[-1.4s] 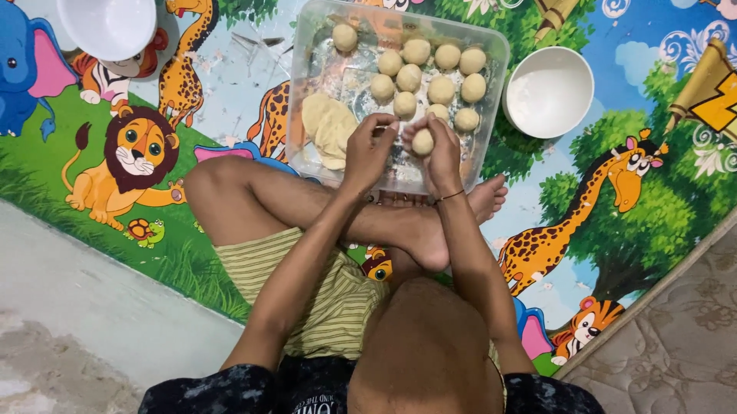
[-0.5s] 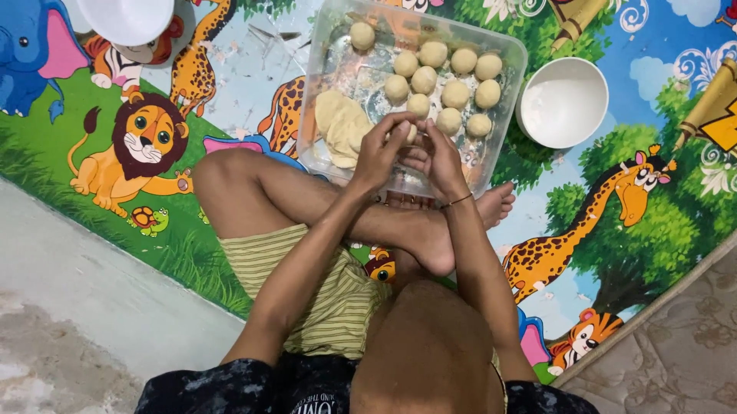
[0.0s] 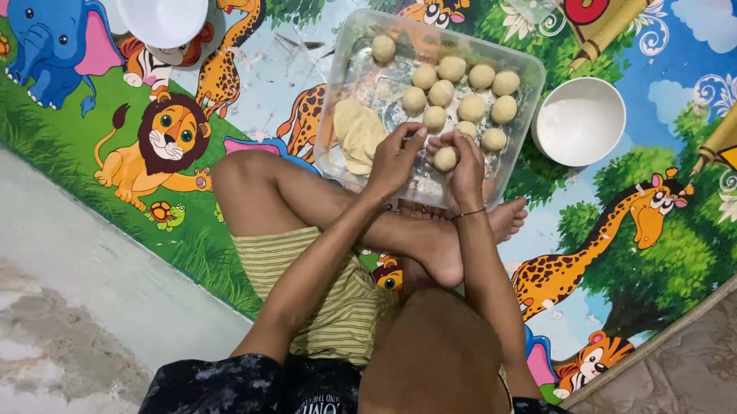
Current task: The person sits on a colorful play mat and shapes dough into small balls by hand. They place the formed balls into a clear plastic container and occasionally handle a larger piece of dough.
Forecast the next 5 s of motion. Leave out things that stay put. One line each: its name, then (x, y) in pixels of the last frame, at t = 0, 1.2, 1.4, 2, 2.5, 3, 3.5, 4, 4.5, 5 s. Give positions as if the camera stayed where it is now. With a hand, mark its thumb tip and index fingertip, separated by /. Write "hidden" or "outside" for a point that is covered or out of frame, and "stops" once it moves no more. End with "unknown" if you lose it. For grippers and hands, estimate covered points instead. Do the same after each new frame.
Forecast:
round dough ball: (444, 159) (425, 149) (398, 104) (348, 82) (346, 67) (359, 58) hidden hidden hidden hidden
large flat slab of dough: (358, 133) (358, 133) (358, 133) (358, 133) (358, 133) (358, 133) (358, 133) (358, 133) (385, 109) (399, 112)
left hand: (423, 130)/(428, 127) (382, 143)/(373, 121) (378, 141)/(370, 130) (381, 139)/(368, 123) (397, 103)/(368, 72) (374, 132)/(364, 109) (356, 122)/(363, 107) (363, 125)/(353, 98) (363, 118)/(366, 107) (376, 127)/(372, 116)
right hand: (457, 131)/(443, 139) (453, 129)/(423, 128) (467, 131)/(424, 124) (430, 137)/(418, 137) (429, 136)/(417, 136) (427, 138)/(417, 136) (420, 141)/(412, 141) (423, 141)/(415, 138) (373, 162)/(383, 133) (407, 146)/(404, 140)

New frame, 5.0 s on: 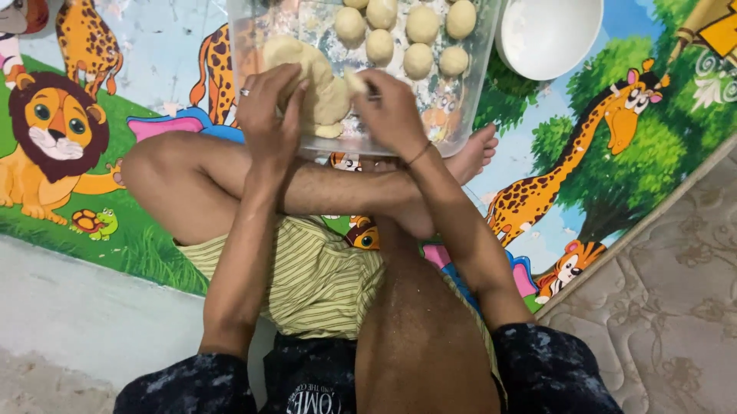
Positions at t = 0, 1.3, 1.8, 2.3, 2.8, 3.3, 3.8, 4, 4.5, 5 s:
large flat slab of dough: (313, 80) (384, 117) (386, 112) (381, 111) (413, 114) (407, 105) (428, 104) stops
palm-sized lump of dough: hidden hidden hidden hidden (274, 92) (326, 119) (363, 112) (342, 118) (384, 140) (391, 168)
left hand: (305, 79)/(296, 67) (359, 129)/(362, 116) (335, 110)/(326, 97) (291, 107)/(278, 98) (246, 107)/(231, 105) (312, 125)/(299, 117) (365, 138)/(352, 129) (300, 104)/(275, 92) (368, 146)/(363, 119) (349, 163)/(351, 139)
right hand: (353, 94)/(347, 85) (411, 121)/(404, 98) (433, 133)/(426, 112) (436, 134)/(429, 114) (446, 128)/(449, 119) (411, 132)/(395, 116) (373, 133)/(384, 71) (375, 130)/(379, 122) (409, 131)/(411, 113) (437, 161)/(441, 144)

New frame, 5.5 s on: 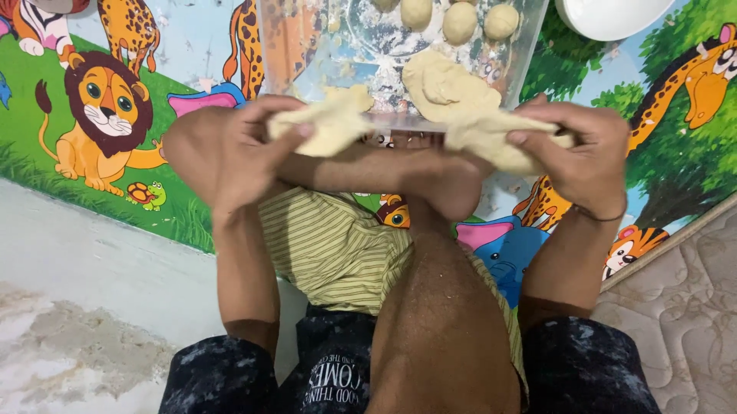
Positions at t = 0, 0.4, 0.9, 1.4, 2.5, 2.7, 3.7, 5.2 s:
palm-sized lump of dough: (322, 124) (291, 106) (336, 111) (421, 84) (405, 107) (397, 112) (317, 87) (401, 63)
left hand: (311, 128)/(302, 107) (278, 113)/(268, 99) (323, 103)/(314, 98) (396, 132)/(407, 86) (355, 74)/(349, 50) (359, 83)/(351, 54) (308, 41)/(317, 40) (317, 61)/(345, 40)
right hand: (516, 133)/(518, 117) (479, 107)/(456, 90) (419, 116)/(412, 95) (456, 57)/(415, 47) (414, 32)/(415, 77) (407, 35)/(401, 81) (376, 52)/(351, 48) (419, 29)/(378, 54)

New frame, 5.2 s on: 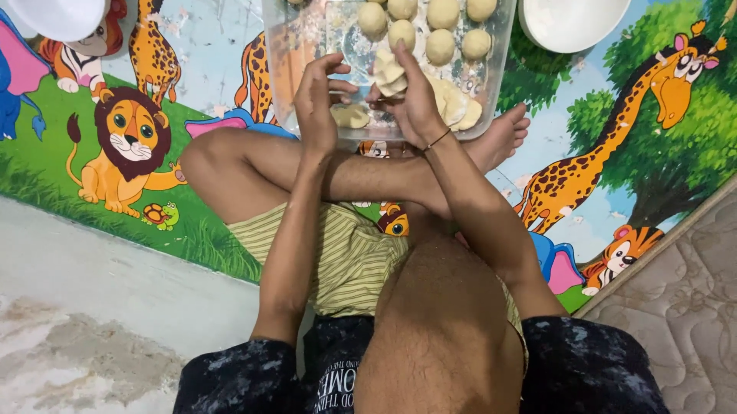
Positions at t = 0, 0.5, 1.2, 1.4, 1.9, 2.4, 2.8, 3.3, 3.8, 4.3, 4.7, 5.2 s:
palm-sized lump of dough: (389, 74) (385, 91) (390, 92) (393, 89) (377, 66) (369, 75) (365, 76) (357, 89) (348, 88) (351, 82) (353, 74) (354, 85)
small scrap of dough: (350, 116) (350, 116) (354, 115) (358, 113) (337, 88) (328, 87) (338, 81) hidden hidden hidden hidden hidden
left hand: (318, 72)/(341, 57) (351, 77)/(352, 65) (368, 124)/(342, 101) (351, 116)/(345, 99) (318, 68)/(339, 70) (335, 73)/(333, 61) (339, 66)/(347, 55) (347, 76)/(348, 69) (319, 72)/(323, 66) (303, 67)/(310, 62) (343, 75)/(325, 60) (351, 78)/(342, 74)
right hand: (402, 44)/(370, 69) (374, 66)/(364, 69) (384, 55)/(381, 82) (387, 52)/(385, 80) (378, 76)/(373, 44) (367, 76)/(363, 54) (366, 80)/(359, 54) (346, 100)/(348, 73) (347, 94)/(345, 74) (355, 86)/(355, 66) (351, 97)/(360, 55) (355, 96)/(357, 81)

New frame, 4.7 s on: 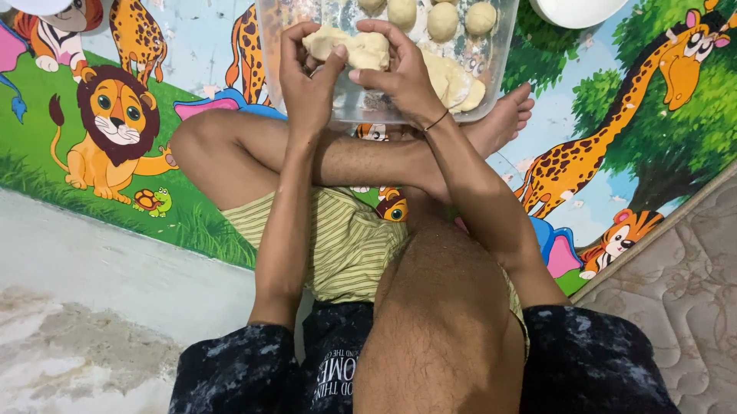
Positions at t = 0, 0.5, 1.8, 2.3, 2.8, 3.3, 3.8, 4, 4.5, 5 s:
palm-sized lump of dough: (351, 48) (353, 61) (404, 53) (411, 69) (404, 54) (339, 50) (302, 63) (310, 60) (313, 88) (323, 87)
left hand: (340, 50)/(321, 33) (349, 53)/(339, 49) (362, 57)/(363, 45) (360, 56)/(361, 46) (364, 58)/(362, 43) (360, 52)/(338, 17) (310, 45)/(310, 28) (300, 36)/(304, 32) (313, 37)/(316, 83) (316, 42)/(326, 81)
right hand: (349, 75)/(358, 28) (353, 73)/(355, 56) (417, 21)/(386, 15) (427, 19)/(407, 49) (441, 14)/(405, 40) (396, 39)/(354, 21) (374, 42)/(356, 44) (371, 44)/(357, 46) stops

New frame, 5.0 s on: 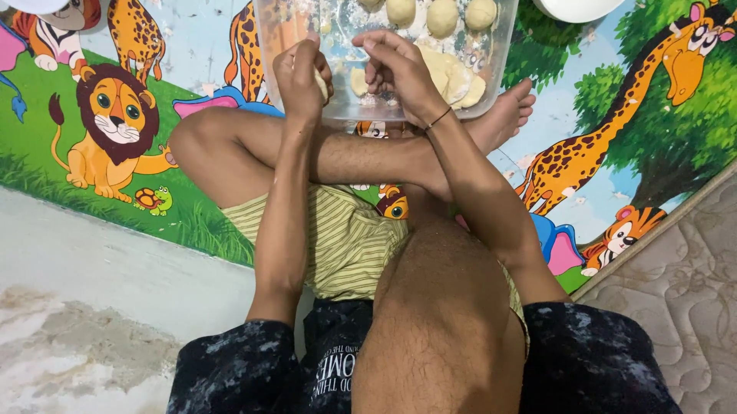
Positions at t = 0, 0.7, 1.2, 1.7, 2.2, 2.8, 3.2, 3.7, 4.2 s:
palm-sized lump of dough: (320, 83) (387, 43) (415, 75) (402, 67) (309, 41) (306, 55) (300, 59) (359, 50) (385, 53)
left hand: (313, 37)/(324, 77) (317, 47)/(340, 37) (348, 47)/(359, 45) (359, 54)/(363, 46) (318, 37)/(299, 7) (322, 32)/(335, 43) (322, 41)/(317, 75) (312, 47)/(346, 19) (327, 37)/(336, 30)
right hand: (367, 44)/(354, 45) (405, 15)/(378, 20) (421, 8)/(414, 52) (416, 14)/(406, 52) (415, 23)/(369, 3) (393, 27)/(351, 34) (384, 31)/(351, 37) (352, 63)/(361, 14) (385, 33)/(368, 19)

